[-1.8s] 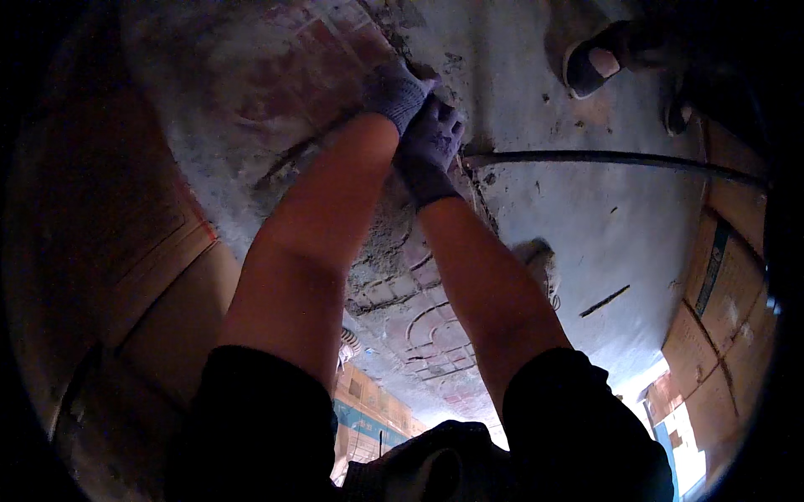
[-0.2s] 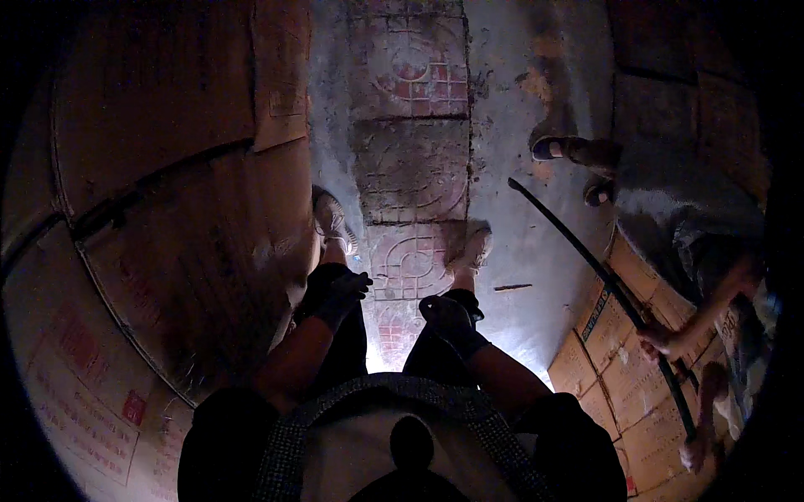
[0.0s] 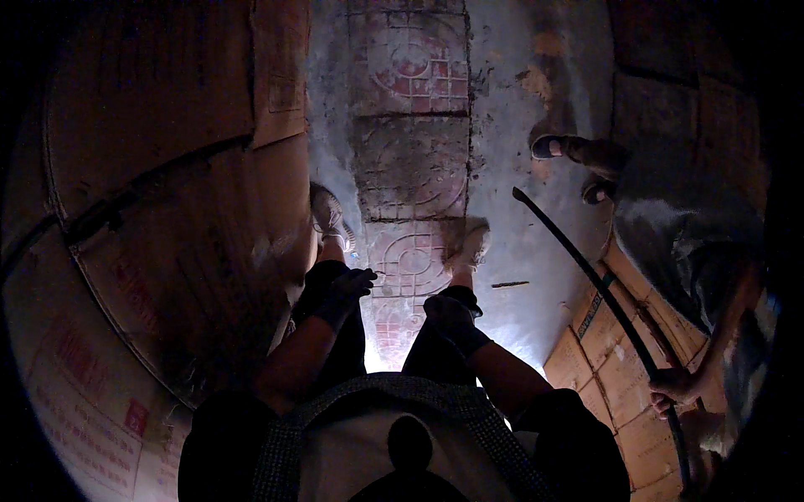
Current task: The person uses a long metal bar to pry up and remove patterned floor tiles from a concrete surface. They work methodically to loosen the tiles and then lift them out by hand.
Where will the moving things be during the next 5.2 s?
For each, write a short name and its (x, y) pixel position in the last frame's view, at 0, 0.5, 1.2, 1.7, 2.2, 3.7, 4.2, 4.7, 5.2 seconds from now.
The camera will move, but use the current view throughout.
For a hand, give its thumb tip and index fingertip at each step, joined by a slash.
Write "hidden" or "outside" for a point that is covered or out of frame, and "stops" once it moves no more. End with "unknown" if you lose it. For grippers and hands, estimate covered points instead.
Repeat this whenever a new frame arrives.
left hand: (369, 273)/(373, 273) (356, 274)/(365, 270) (372, 261)/(382, 259) (358, 243)/(368, 243) (384, 234)/(386, 220) (467, 118)/(462, 113) (470, 119)/(467, 116) (468, 120)/(466, 115) (398, 209)/(398, 192)
right hand: (426, 309)/(431, 311) (423, 301)/(426, 301) (429, 302)/(431, 300) (421, 289)/(423, 284) (442, 266)/(443, 259) (455, 134)/(469, 129) (458, 133)/(470, 127) (455, 135)/(468, 125) (404, 247)/(414, 226)

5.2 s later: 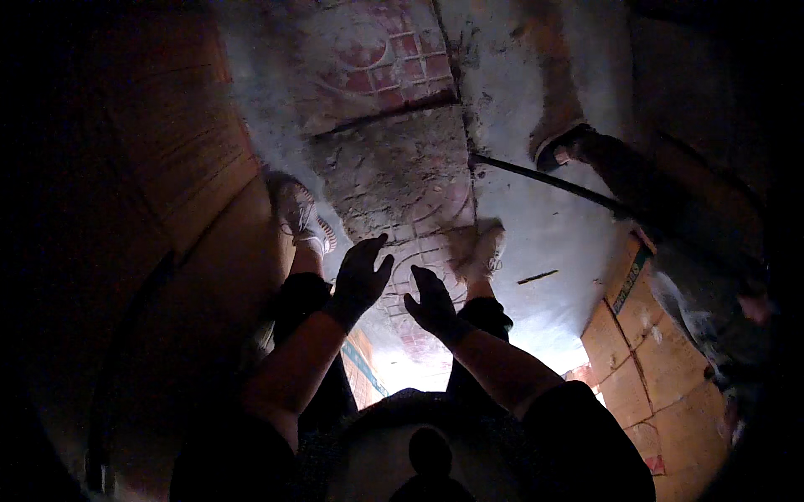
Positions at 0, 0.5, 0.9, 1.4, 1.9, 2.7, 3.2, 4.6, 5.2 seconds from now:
long metal pry bar: (603, 201) (603, 201) (603, 201) (603, 201) (603, 201) (724, 137) hidden (635, 280) (592, 273)
left hand: (390, 258)/(385, 235) (352, 311)/(344, 295) (263, 336)/(272, 320) (234, 351)/(239, 327) (367, 428)/(364, 418) (669, 374)/(656, 355) unknown
right hand: (408, 294)/(415, 266) (486, 352)/(491, 329) (543, 355)/(553, 335) (586, 379)/(599, 350) (717, 227)/(723, 205) (754, 161)/(748, 139) (688, 276)/(675, 253) (600, 259)/(604, 260) (554, 274)/(555, 274)

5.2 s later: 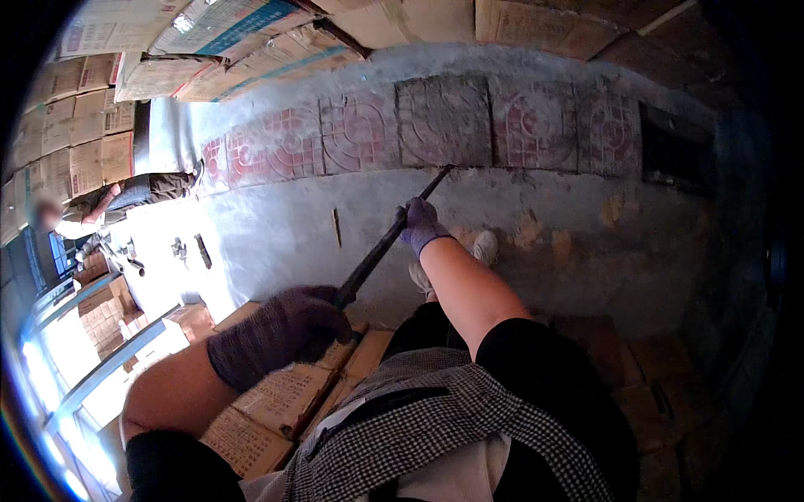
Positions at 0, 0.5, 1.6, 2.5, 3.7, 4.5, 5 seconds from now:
long metal pry bar: (386, 243) (363, 204) (453, 266) (423, 228) (454, 269) (443, 268) (454, 266)
left hand: (339, 320)/(351, 307) (290, 255)/(293, 248) (447, 358)/(448, 365) (387, 297)/(390, 315) (450, 361)/(450, 369) (434, 359)/(431, 372) (451, 356)/(453, 362)
right hand: (412, 195)/(411, 197) (377, 195)/(382, 201) (449, 227)/(450, 236) (432, 206)/(436, 211) (451, 239)/(454, 245) (443, 236)/(445, 240) (452, 233)/(455, 239)

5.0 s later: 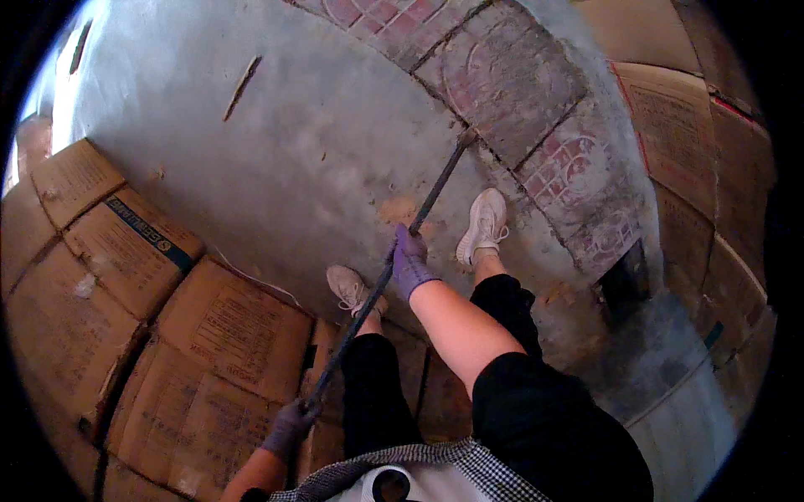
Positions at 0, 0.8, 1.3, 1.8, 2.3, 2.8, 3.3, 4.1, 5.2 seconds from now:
long metal pry bar: (383, 279) (491, 264) (476, 304) (416, 319) (422, 289) (450, 273) (529, 289) (431, 319) (405, 297)
right hand: (402, 222)/(399, 232) (438, 184)/(428, 196) (448, 245)/(445, 249) (420, 275)/(422, 281) (423, 208)/(418, 217) (429, 183)/(411, 200) (469, 191)/(465, 196) (421, 249)/(419, 262) (413, 212)/(416, 222)

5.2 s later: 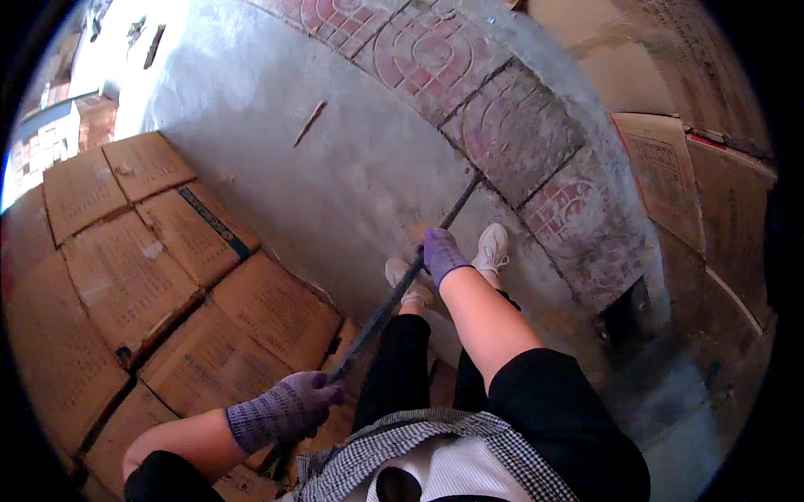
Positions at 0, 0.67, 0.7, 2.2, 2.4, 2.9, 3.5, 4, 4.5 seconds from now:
long metal pry bar: (406, 281) (385, 303) (387, 298) (427, 284) (427, 282) (437, 274) (450, 272) (408, 288) (409, 289)
left hand: (344, 395)/(335, 404) (333, 394)/(321, 395) (331, 390)/(320, 391) (366, 391)/(360, 398) (370, 400)/(364, 408) (380, 422)/(365, 439) (452, 404)/(426, 427) (360, 381)/(348, 390) (356, 384)/(344, 389)
right hand: (422, 232)/(423, 239) (405, 258)/(401, 265) (408, 263)/(405, 268) (520, 212)/(515, 212) (515, 214)/(507, 212) (452, 216)/(445, 225) (442, 221)/(441, 230) (426, 246)/(431, 249) (427, 241)/(426, 247)

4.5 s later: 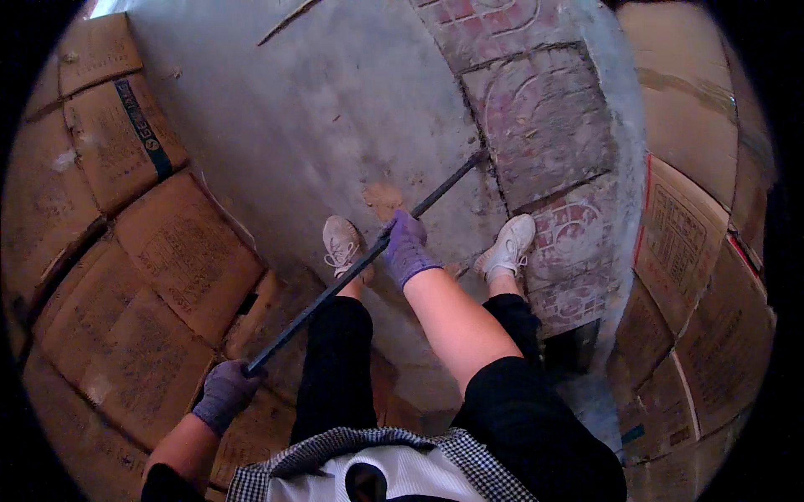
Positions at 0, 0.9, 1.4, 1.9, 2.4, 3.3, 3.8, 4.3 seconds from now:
long metal pry bar: (357, 269) (343, 245) (351, 240) (352, 232) (384, 266) (356, 231) (361, 227) (364, 218)
left hand: (262, 376)/(248, 375) (239, 357)/(221, 359) (257, 316)/(246, 316) (268, 397)/(227, 411) (348, 442)/(309, 456) (258, 289)/(253, 292) (256, 291)/(252, 292) (437, 223)/(435, 209)
right hand: (398, 209)/(394, 216) (392, 191)/(389, 197) (387, 202)/(387, 206) (413, 177)/(410, 181) (426, 180)/(425, 184) (514, 203)/(506, 200) (517, 212)/(514, 208) (514, 217)/(502, 211)

